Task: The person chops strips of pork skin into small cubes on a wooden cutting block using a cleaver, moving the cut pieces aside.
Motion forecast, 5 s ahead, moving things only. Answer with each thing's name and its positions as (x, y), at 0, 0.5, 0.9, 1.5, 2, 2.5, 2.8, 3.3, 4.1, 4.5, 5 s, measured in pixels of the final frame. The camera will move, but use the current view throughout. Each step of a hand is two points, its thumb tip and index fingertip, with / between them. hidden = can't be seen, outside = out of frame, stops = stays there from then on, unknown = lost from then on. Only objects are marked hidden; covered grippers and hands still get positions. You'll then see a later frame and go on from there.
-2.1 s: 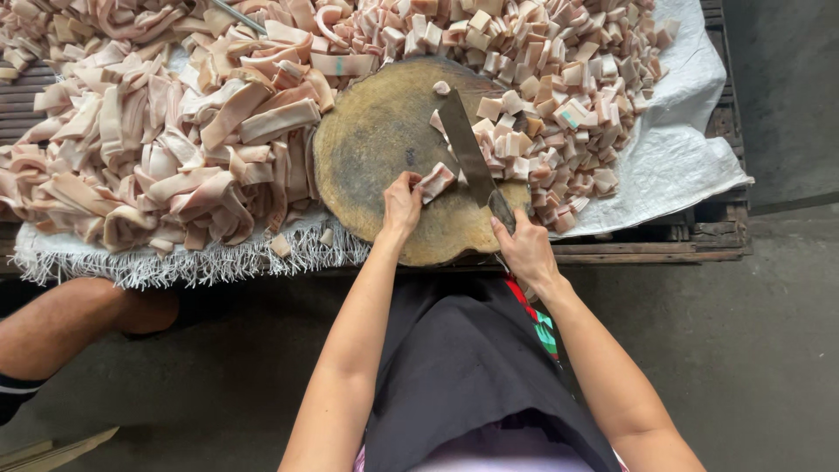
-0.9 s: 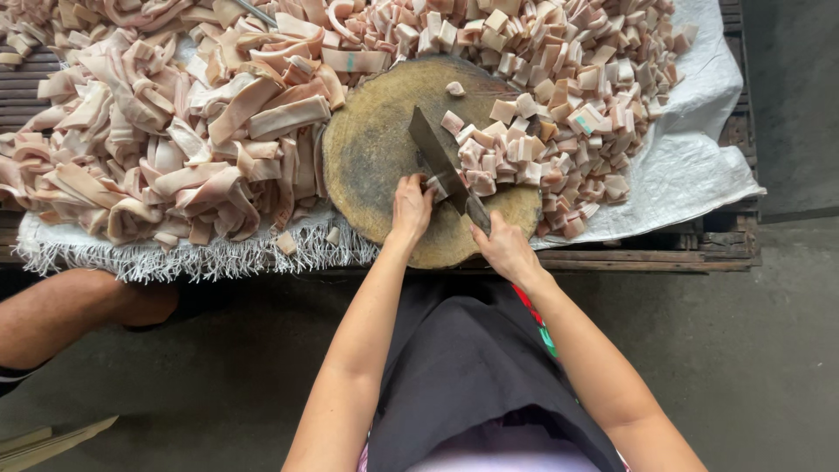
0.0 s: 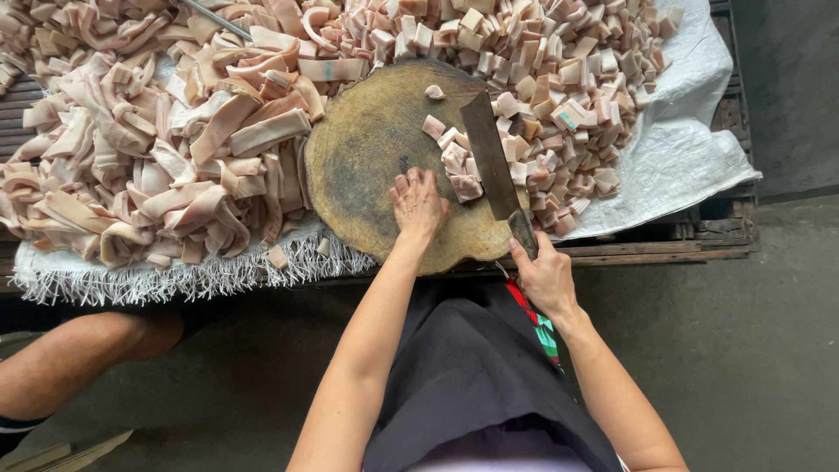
cleaver: (494, 164) (492, 170) (449, 202) (422, 147) (463, 130) (465, 184) (452, 207) (425, 151) (551, 158) (578, 107) (604, 123)
short piece of pork skin: (422, 187) (439, 191) (424, 192) (409, 192) (403, 197) (421, 193) (407, 195) (419, 196) hidden hidden hidden
handful of pork skin cubes: (464, 155) (464, 155) (464, 155) (464, 155) (464, 155) (464, 155) (464, 155) (464, 155) (520, 71) outside hidden
left hand: (437, 203)/(434, 181) (437, 188)/(433, 185) (423, 190)/(423, 189) (438, 202)/(432, 188) (437, 197)/(425, 178) (439, 194)/(432, 178) (430, 194)/(425, 179) (428, 201)/(428, 190) (511, 158)/(501, 101) (494, 49)/(528, 7) (472, 29)/outside
right hand: (512, 241)/(521, 239) (509, 251)/(518, 246) (482, 266)/(500, 261) (454, 208)/(472, 201) (487, 208)/(498, 206) (498, 254)/(509, 247) (484, 264)/(501, 255) (454, 209)/(471, 205) (544, 218)/(547, 226) (569, 175)/(566, 186) (592, 193)/(587, 202)

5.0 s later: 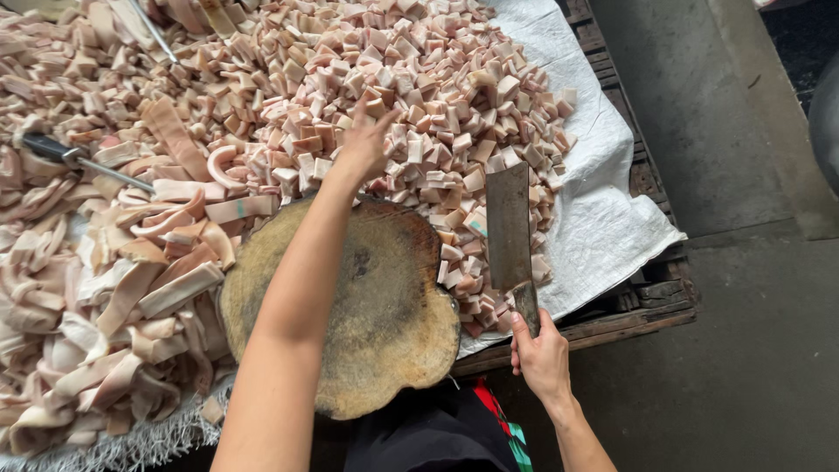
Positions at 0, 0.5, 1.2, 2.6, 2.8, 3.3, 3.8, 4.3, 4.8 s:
cleaver: (510, 239) (471, 286) (371, 309) (381, 291) (382, 292) (375, 292) (378, 289) (377, 285) (379, 304)
straight pork skin strip: hidden hidden hidden outside outside (337, 310) stops
pale pork skin strip: hidden hidden hidden hidden hidden (246, 285) (241, 287) (223, 304) (226, 320)
left hand: (371, 153)/(397, 112) (362, 187)/(361, 168) (197, 316)/(141, 288) (41, 290)/outside outside (296, 267)/(243, 241) (286, 294)/(274, 258) (287, 311)/(278, 296) (349, 324)/(326, 316)
right hand: (512, 316)/(512, 318) (493, 362)/(500, 355) (413, 371)/(428, 349) (409, 355)/(429, 337) (410, 357)/(430, 339) (405, 359)/(425, 339) (407, 355)/(430, 333) (409, 353)/(432, 325) (409, 370)/(423, 354)

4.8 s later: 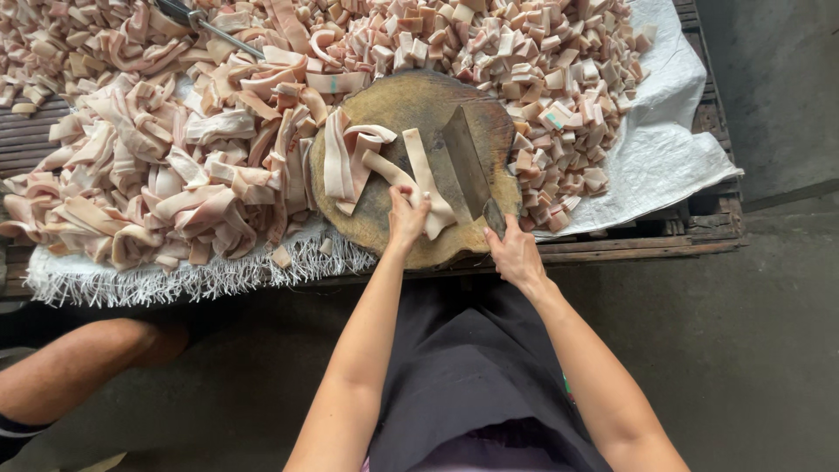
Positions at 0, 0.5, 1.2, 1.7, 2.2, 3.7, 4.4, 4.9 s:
cleaver: (469, 168) (450, 237) (418, 177) (438, 151) (439, 216) (489, 191) (491, 186) (523, 173)
straight pork skin strip: (423, 177) (428, 169) (426, 168) (424, 176) (426, 172) (426, 172) (423, 168) (424, 129)
ragged pork skin strip: (397, 178) (398, 178) (399, 188) (395, 187) (390, 179) (357, 184) stops
left hand: (428, 199)/(407, 192) (419, 207)/(404, 200) (418, 209)/(402, 204) (414, 210)/(401, 202) (403, 203)/(391, 197) (320, 242)/(318, 239) (455, 219)/(434, 192) (428, 131)/(434, 131)
right hand: (487, 229)/(498, 224) (485, 305)/(498, 289) (450, 240)/(465, 225) (467, 249)/(479, 232) (475, 276)/(489, 261) (507, 252)/(527, 244) (506, 251)/(525, 242) (529, 240)/(538, 234)

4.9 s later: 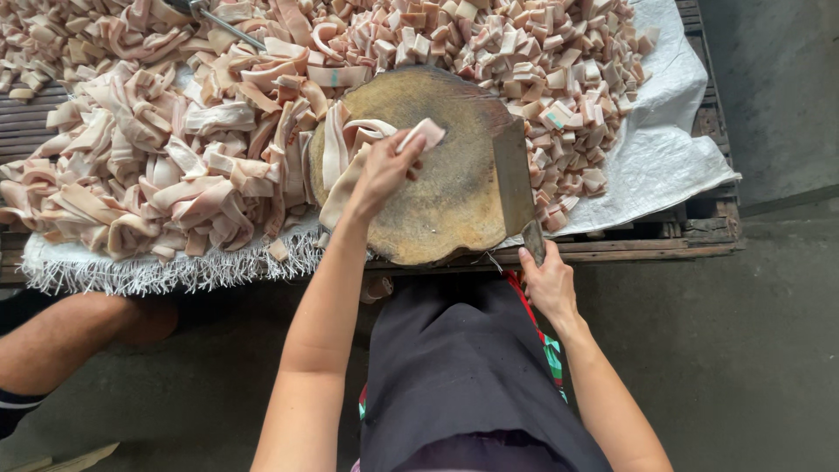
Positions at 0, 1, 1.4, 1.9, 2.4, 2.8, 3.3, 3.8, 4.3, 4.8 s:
cleaver: (515, 184) (490, 100) (472, 145) (459, 144) (466, 106) (470, 114) (453, 143) (450, 149) (446, 131) (466, 141)
straight pork skin strip: (417, 139) (437, 183) (427, 188) (432, 184) (438, 182) (441, 182) (438, 187) (443, 188) (448, 184) (438, 187)
left hand: (420, 141)/(427, 140) (395, 197)/(390, 188) (394, 197)/(391, 190) (403, 193)/(402, 185) (412, 188)/(410, 182) (419, 188)/(417, 181) (422, 190)/(419, 187) (431, 186)/(429, 184) (429, 183)/(428, 178) (406, 186)/(405, 175)
right hand: (521, 250)/(530, 244) (502, 205)/(516, 192) (493, 203)/(505, 195) (477, 206)/(493, 196) (479, 193)/(494, 186) (488, 187)/(501, 177) (478, 203)/(491, 200) (471, 211)/(488, 202) (467, 205)/(482, 200) (485, 209)/(496, 209)

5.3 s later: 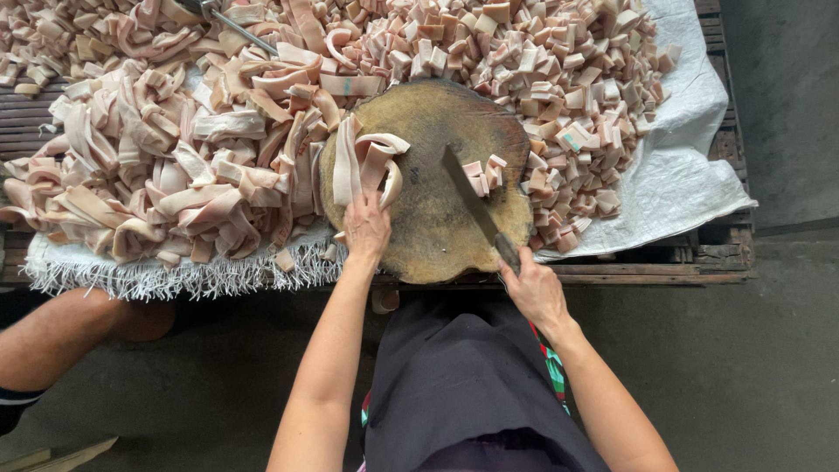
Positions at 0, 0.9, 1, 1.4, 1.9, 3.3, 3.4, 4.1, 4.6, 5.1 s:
cleaver: (473, 199) (495, 180) (494, 181) (493, 183) (498, 183) (489, 174) (486, 146) (478, 148) (460, 147) (494, 135)
ragged pork skin strip: (378, 199) (438, 219) (438, 220) (436, 221) (437, 223) (428, 189) (430, 189) (428, 185) (435, 186) (445, 179)
left hand: (387, 209)/(377, 191) (411, 252)/(402, 243) (408, 249)/(400, 243) (413, 249)/(399, 237) (403, 243)/(399, 237) (389, 190)/(384, 182) (389, 191)/(386, 184) (397, 191)/(393, 185) (404, 193)/(397, 188) (417, 189)/(412, 184)
right hand: (502, 263)/(516, 252) (509, 249)/(529, 242) (509, 249)/(529, 241) (509, 250)/(527, 241) (511, 251)/(531, 243) (510, 234)/(524, 226) (506, 221)/(523, 210) (499, 209)/(512, 201) (473, 204)/(492, 194) (510, 207)/(524, 199)

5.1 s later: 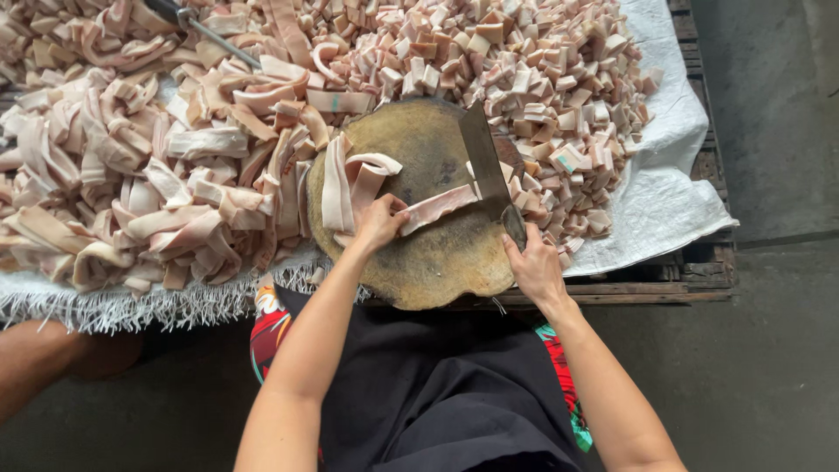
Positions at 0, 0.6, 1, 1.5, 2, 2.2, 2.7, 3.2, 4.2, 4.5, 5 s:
cleaver: (486, 164) (467, 180) (458, 146) (495, 125) (470, 165) (477, 125) (471, 132) (450, 185) (481, 201) (484, 199) (440, 220)
folded pork skin strip: (370, 174) (370, 174) (370, 174) (370, 174) (370, 174) (370, 174) (370, 174) (370, 174) (392, 193) (433, 209) (422, 223)
left hand: (407, 215)/(400, 209) (406, 212)/(401, 206) (409, 209)/(403, 205) (423, 209)/(417, 205) (426, 209)/(422, 205) (428, 207)/(425, 203) (432, 204)/(430, 200) (433, 220)/(428, 206) (427, 204)/(421, 206) (445, 234)/(449, 229) (387, 232)/(383, 225)
right hand: (504, 236)/(517, 227) (492, 242)/(507, 234) (477, 236)/(493, 227) (505, 226)/(517, 219) (494, 239)/(507, 238) (490, 234)/(502, 230) (490, 233)/(503, 223) (477, 249)/(489, 250) (503, 268)/(519, 267) (504, 267)/(517, 264) (480, 282)/(490, 268)

